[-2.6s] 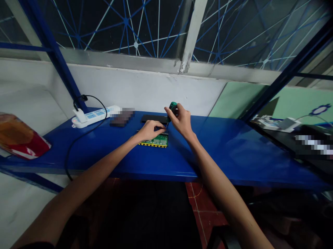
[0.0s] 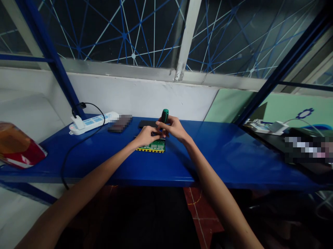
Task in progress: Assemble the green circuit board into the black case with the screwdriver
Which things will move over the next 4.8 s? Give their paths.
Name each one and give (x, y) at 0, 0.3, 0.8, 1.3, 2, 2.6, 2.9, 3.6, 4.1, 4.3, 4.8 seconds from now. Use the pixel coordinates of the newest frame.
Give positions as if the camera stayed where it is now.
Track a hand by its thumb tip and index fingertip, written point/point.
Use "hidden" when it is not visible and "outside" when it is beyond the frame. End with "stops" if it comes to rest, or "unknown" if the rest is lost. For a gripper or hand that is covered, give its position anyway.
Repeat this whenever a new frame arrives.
green and black screwdriver: (164, 120) (163, 121) (163, 121) (164, 120) (163, 121) (164, 120) (163, 120) (165, 120) (167, 121) (169, 119) (174, 116)
left hand: (162, 136)/(163, 137) (162, 136)/(164, 138) (162, 136)/(164, 137) (162, 137)/(163, 137) (163, 137)/(164, 138) (162, 137)/(163, 137) (162, 137)/(164, 138) (163, 137)/(164, 137) (163, 137)/(165, 138) (161, 137)/(163, 136) (152, 131)/(153, 132)
right hand: (157, 123)/(159, 123) (157, 122)/(161, 125) (157, 123)/(160, 126) (157, 122)/(160, 126) (157, 122)/(159, 125) (157, 123)/(158, 123) (157, 122)/(158, 123) (158, 120)/(159, 121) (159, 120)/(159, 121) (161, 117)/(162, 119) (166, 112)/(167, 115)

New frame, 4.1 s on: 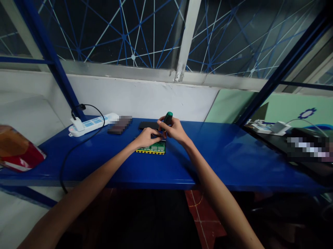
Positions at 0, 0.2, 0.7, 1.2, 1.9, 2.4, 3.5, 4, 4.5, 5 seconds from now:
green and black screwdriver: (167, 122) (169, 120) (174, 117) (172, 120) (161, 125) (160, 125) (156, 127) stops
left hand: (163, 139)/(165, 139) (161, 138)/(164, 137) (152, 132)/(153, 134) (140, 133)/(142, 132) (143, 143)/(143, 142) (150, 146)/(153, 144) (153, 147)/(151, 146) (155, 148)/(153, 146) stops
right hand: (159, 121)/(159, 122) (161, 118)/(162, 121) (166, 113)/(167, 116) (163, 118)/(165, 121) (151, 125)/(158, 133) (150, 126)/(156, 134) (147, 133)/(152, 142) (147, 132)/(152, 139) (148, 130)/(150, 134) (148, 131)/(149, 134)

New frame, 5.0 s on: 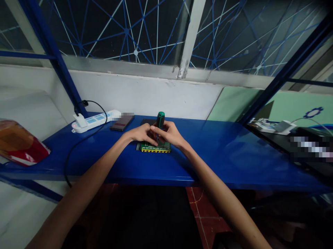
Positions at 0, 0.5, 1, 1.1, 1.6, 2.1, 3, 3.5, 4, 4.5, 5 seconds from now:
green and black screwdriver: (160, 123) (159, 123) (162, 124) (161, 124) (162, 123) (162, 123) (161, 123) (164, 123) (166, 122) (176, 117) (170, 116)
left hand: (157, 146)/(159, 142) (157, 145)/(158, 142) (157, 145)/(158, 143) (158, 145)/(159, 142) (158, 146)/(158, 143) (158, 146)/(159, 143) (159, 145)/(160, 142) (158, 145)/(159, 143) (156, 141)/(156, 141) (155, 134)/(154, 134) (144, 131)/(144, 131)
right hand: (152, 128)/(152, 131) (151, 128)/(155, 132) (151, 127)/(153, 132) (152, 127)/(154, 133) (151, 129)/(152, 133) (152, 128)/(153, 132) (153, 128)/(155, 133) (154, 127)/(155, 132) (157, 122)/(159, 131) (166, 114)/(166, 121) (160, 114)/(162, 123)

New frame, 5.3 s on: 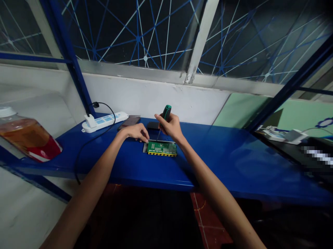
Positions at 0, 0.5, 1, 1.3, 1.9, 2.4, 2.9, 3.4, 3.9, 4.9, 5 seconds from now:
green and black screwdriver: (164, 117) (165, 124) (164, 124) (164, 124) (162, 124) (161, 125) (160, 125) (160, 125) (159, 124) (162, 125) (162, 125)
left hand: (148, 143)/(148, 141) (152, 146)/(152, 144) (152, 146)/(151, 144) (152, 146)/(151, 144) (157, 143)/(156, 142) (156, 142)/(159, 142) (157, 142)/(156, 141) stops
right hand: (158, 115)/(160, 122) (157, 122)/(162, 132) (156, 123)/(161, 133) (155, 123)/(161, 133) (155, 125)/(164, 131) (155, 128)/(159, 130) (154, 130)/(158, 132) (152, 129)/(159, 133) (153, 128)/(160, 134) (153, 128)/(157, 133) (154, 128)/(157, 132)

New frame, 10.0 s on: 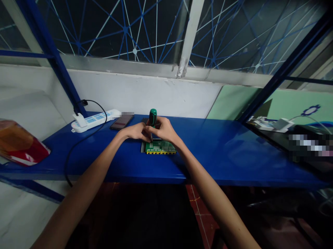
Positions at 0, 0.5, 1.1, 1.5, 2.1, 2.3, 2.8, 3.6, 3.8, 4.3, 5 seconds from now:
green and black screwdriver: (152, 120) (156, 117) (164, 114) (180, 112) (178, 130) (178, 130) (178, 130) hidden hidden hidden hidden
green circuit board with yellow ports: (160, 147) (160, 147) (160, 147) (160, 147) (160, 147) (161, 147) (163, 146) (159, 126) (159, 126) (162, 121) (160, 123)
left hand: (150, 143)/(149, 141) (152, 141)/(151, 141) (152, 141)/(150, 142) (147, 130)/(145, 130) (153, 149)/(154, 142) (154, 150)/(154, 143) (155, 152)/(157, 140) (153, 133)/(156, 121) (153, 132)/(155, 120) (151, 127)/(150, 115) (150, 128)/(150, 116)
right hand: (147, 127)/(148, 126) (153, 124)/(154, 124) (158, 120)/(160, 121) (174, 115)/(179, 120) (176, 133)/(182, 136) (175, 131)/(182, 136) (175, 129)/(183, 136) (167, 132)/(170, 121) (168, 130)/(172, 119) (171, 127)/(176, 116) (166, 130)/(172, 116)

